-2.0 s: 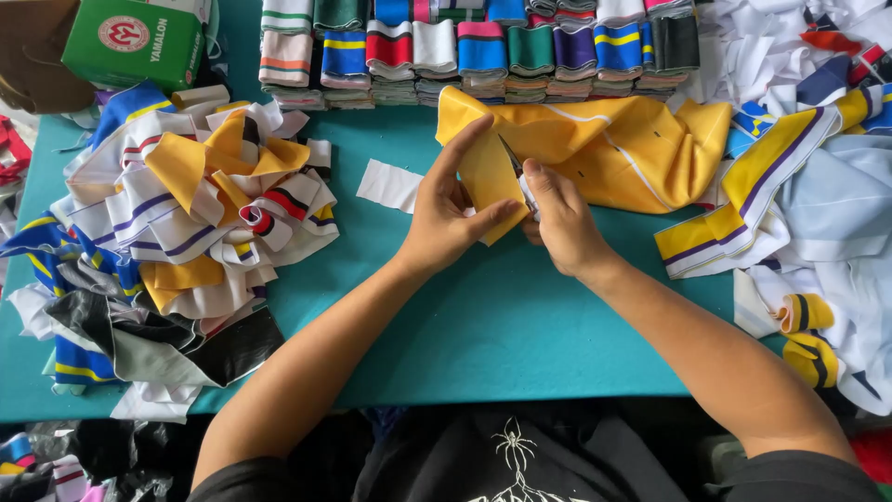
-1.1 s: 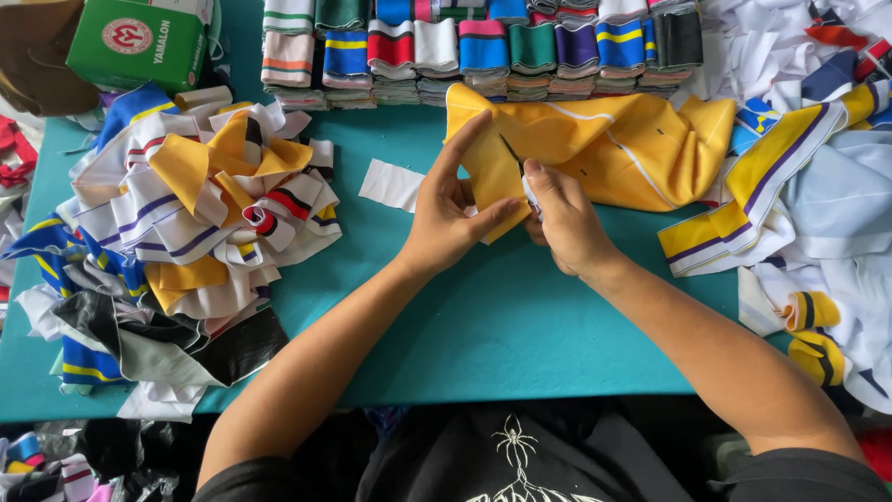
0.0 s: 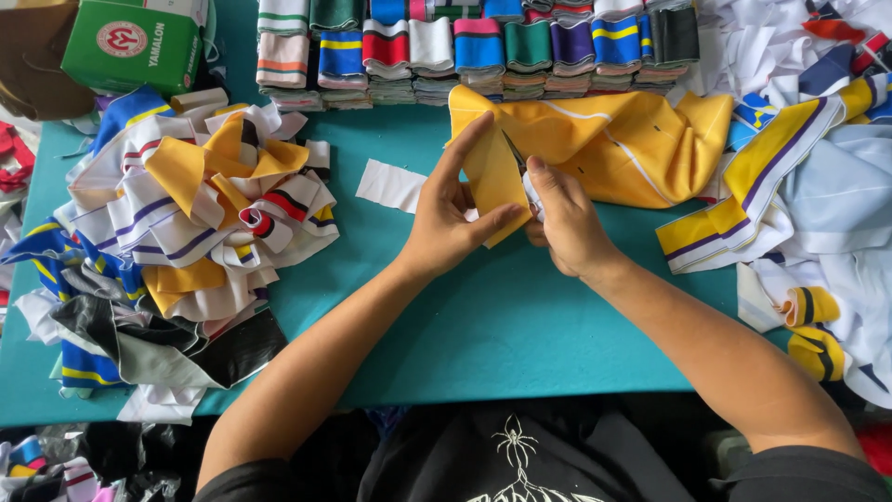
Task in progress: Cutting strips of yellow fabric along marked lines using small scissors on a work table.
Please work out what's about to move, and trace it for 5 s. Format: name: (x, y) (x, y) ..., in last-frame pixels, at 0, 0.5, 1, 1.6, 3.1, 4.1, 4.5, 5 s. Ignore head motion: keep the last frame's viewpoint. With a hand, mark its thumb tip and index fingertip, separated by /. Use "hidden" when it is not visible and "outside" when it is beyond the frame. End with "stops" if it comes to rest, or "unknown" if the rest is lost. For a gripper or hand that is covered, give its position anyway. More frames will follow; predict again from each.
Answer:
small scissors with white-wrapped handle: (525, 174) (528, 173) (528, 175) (532, 172) (574, 148) (626, 101) (542, 156) (538, 158)
large yellow fabric piece: (610, 145) (612, 145) (611, 145) (614, 147) (569, 147) (565, 142) (604, 144) (606, 153)
yellow fabric strip with white end: (495, 184) (497, 184) (495, 184) (500, 186) (453, 198) (461, 201) stops
left hand: (518, 205)/(482, 111) (520, 205)/(483, 110) (519, 202)/(480, 106) (524, 212)/(493, 113) (425, 133)/(425, 97) (439, 148)/(466, 124) (463, 175)/(476, 137) (463, 136)/(471, 97)
right hand: (535, 155)/(530, 202) (535, 151)/(532, 200) (536, 155)/(533, 201) (542, 153)/(531, 198) (569, 162)/(581, 137) (604, 97)/(624, 85) (520, 159)/(538, 141) (512, 156)/(518, 153)

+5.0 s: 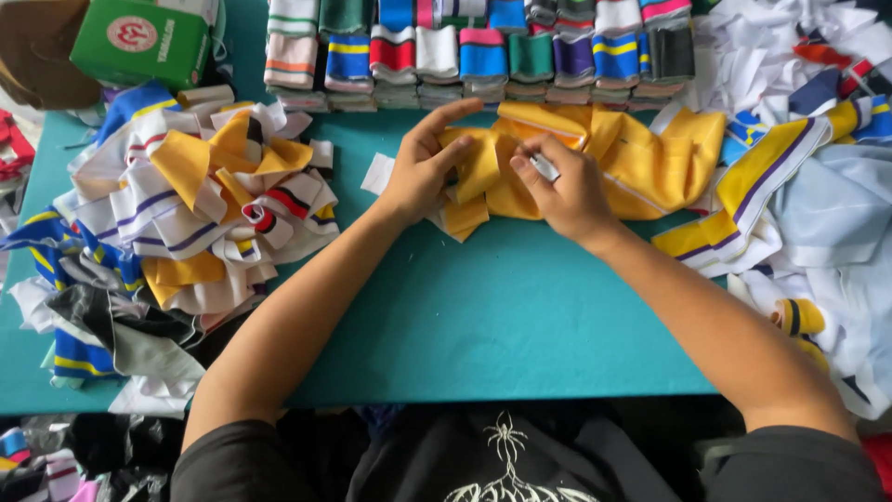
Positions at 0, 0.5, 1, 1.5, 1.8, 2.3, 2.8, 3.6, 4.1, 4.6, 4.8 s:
small scissors with white-wrapped handle: (541, 163) (539, 180) (512, 185) (520, 178) (524, 174) (521, 177) (521, 176) (526, 171) (527, 172) (517, 175) (518, 173)
yellow fabric strip with white end: (467, 202) (465, 197) (465, 193) (477, 163) (483, 161) (483, 160) (484, 155) (491, 160) (496, 165) (478, 165) (483, 160)
left hand: (469, 139)/(478, 102) (481, 151)/(481, 108) (489, 153)/(475, 96) (502, 170)/(483, 96) (507, 178)/(488, 99) (507, 177)/(484, 97) (511, 178)/(482, 93) (515, 186)/(488, 96) (520, 195)/(495, 101) (493, 156)/(479, 101) (506, 170)/(487, 106)
right hand: (515, 161)/(521, 158) (521, 178)/(513, 173) (513, 150)/(510, 215) (530, 150)/(519, 213) (537, 153)/(522, 210) (527, 157)/(522, 206) (530, 156)/(520, 198) (533, 148)/(531, 197) (532, 147)/(533, 194) (527, 156)/(515, 196) (529, 153)/(521, 204)

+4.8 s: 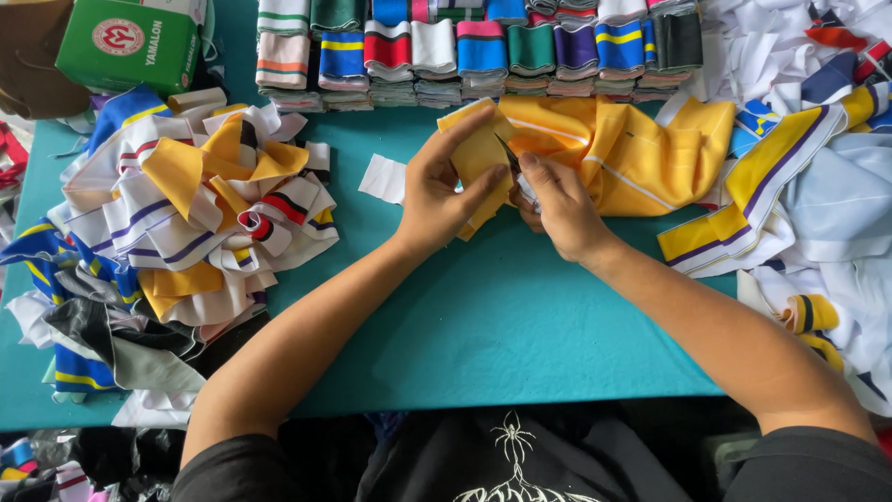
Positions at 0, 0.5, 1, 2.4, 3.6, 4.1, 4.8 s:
small scissors with white-wrapped handle: (517, 170) (520, 170) (526, 168) (534, 160) (581, 168) (628, 126) (584, 136)
large yellow fabric piece: (616, 153) (617, 154) (620, 154) (626, 150) (590, 160) stops
yellow fabric strip with white end: (479, 159) (486, 159) (495, 167) (505, 179) (420, 140) (411, 133) (423, 191)
left hand: (504, 169)/(483, 103) (511, 175)/(481, 100) (519, 185)/(489, 105) (528, 207)/(504, 115) (227, 50)/(210, 24) (215, 36)/(185, 3) (427, 172)/(425, 163)
right hand: (528, 150)/(521, 202) (530, 148)/(529, 200) (533, 144)/(540, 197) (540, 138)/(528, 182) (562, 212)/(602, 188) (608, 155)/(601, 144) (558, 167)/(566, 158)

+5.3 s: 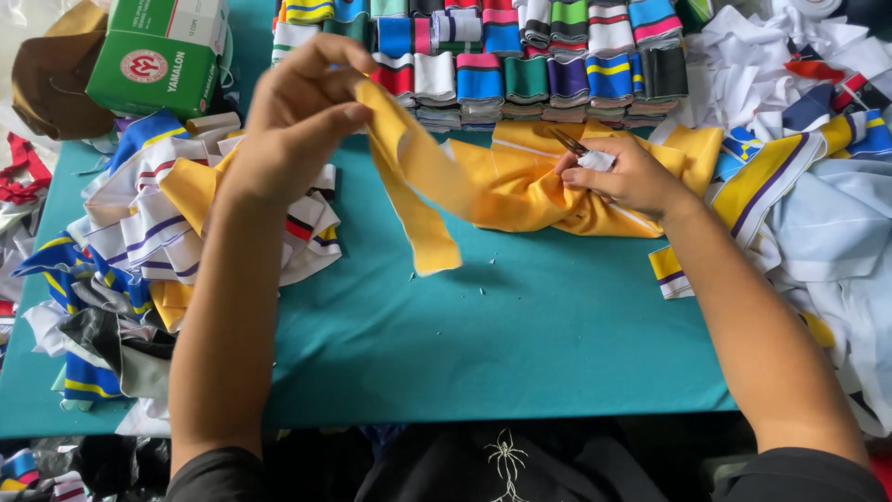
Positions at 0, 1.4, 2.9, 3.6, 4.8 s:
small scissors with white-wrapped handle: (585, 155) (570, 173) (559, 197) (505, 241) (614, 145)
large yellow fabric piece: (574, 188) (579, 182) (508, 201) (454, 178) (493, 191)
yellow fabric strip with white end: (411, 167) (339, 198) stops
left hand: (371, 112)/(367, 73) (514, 192)/(501, 193) (444, 139)/(453, 180) (385, 118)/(411, 136) (440, 119)/(489, 157)
right hand: (563, 177)/(559, 175) (542, 191)/(547, 167) (522, 251)/(531, 193) (502, 241)/(501, 235) (588, 131)/(590, 153)

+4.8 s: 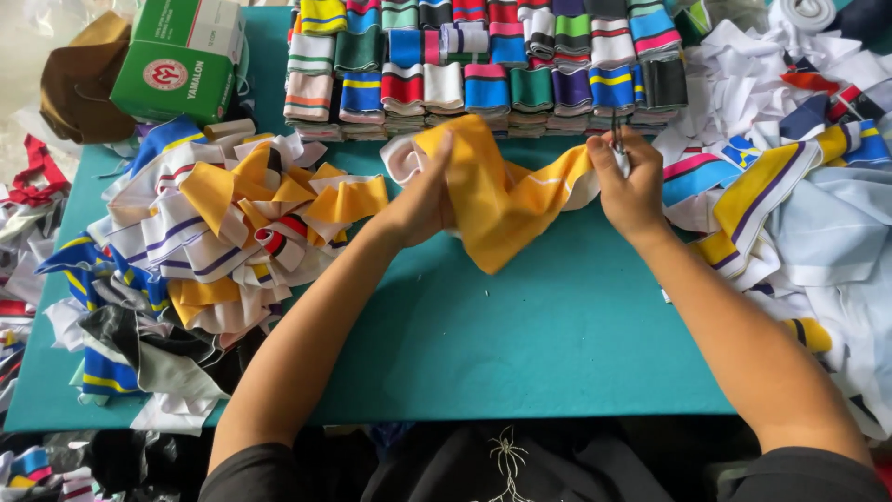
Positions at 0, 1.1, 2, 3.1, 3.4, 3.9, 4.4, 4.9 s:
small scissors with white-wrapped handle: (619, 151) (635, 139) (576, 165) (511, 199) (517, 202) (528, 202) (547, 186) (522, 187)
large yellow fabric piece: (502, 192) (505, 175) (488, 177) (485, 172) (485, 174) (491, 175) stops
left hand: (449, 124)/(496, 161) (485, 154)/(486, 156) (491, 168)/(474, 159) (518, 182)/(502, 186) (519, 184)/(507, 187) (535, 201)/(513, 188) (523, 186)/(508, 180) (531, 197)/(513, 189)
right hand: (593, 136)/(595, 158) (611, 123)/(614, 133) (549, 181)/(560, 150) (541, 176)/(535, 180) (545, 173)/(535, 178) (538, 174)/(527, 194) (554, 169)/(548, 181) (542, 187)/(538, 192)

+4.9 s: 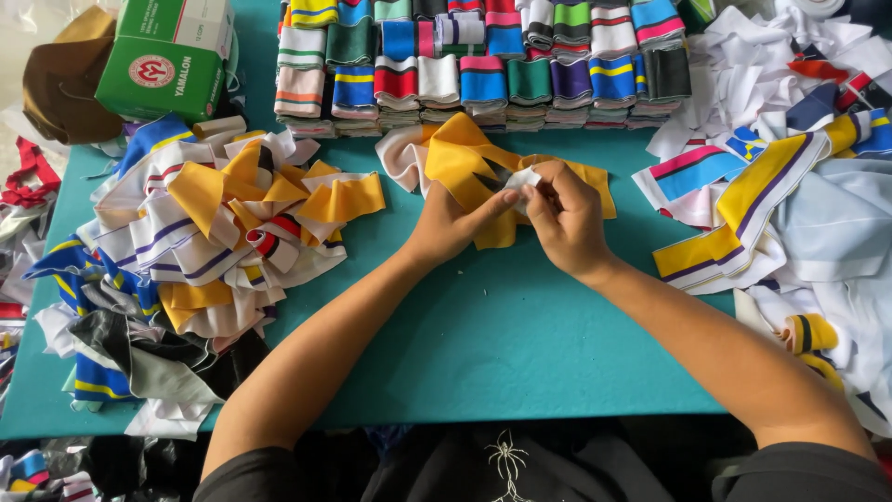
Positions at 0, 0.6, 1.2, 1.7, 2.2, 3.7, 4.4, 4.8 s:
left hand: (520, 195)/(503, 187) (522, 193)/(511, 182) (520, 201)/(501, 187) (503, 187)/(491, 181) (506, 186)/(493, 178) (513, 194)/(496, 196) (517, 192)/(505, 193) (524, 197)/(508, 198)
right hand: (532, 184)/(529, 189) (547, 181)/(538, 187) (532, 185)/(525, 194) (515, 192)/(520, 172) (526, 183)/(524, 173) (521, 187)/(519, 191) (519, 189)/(516, 201) (515, 184)/(524, 216)

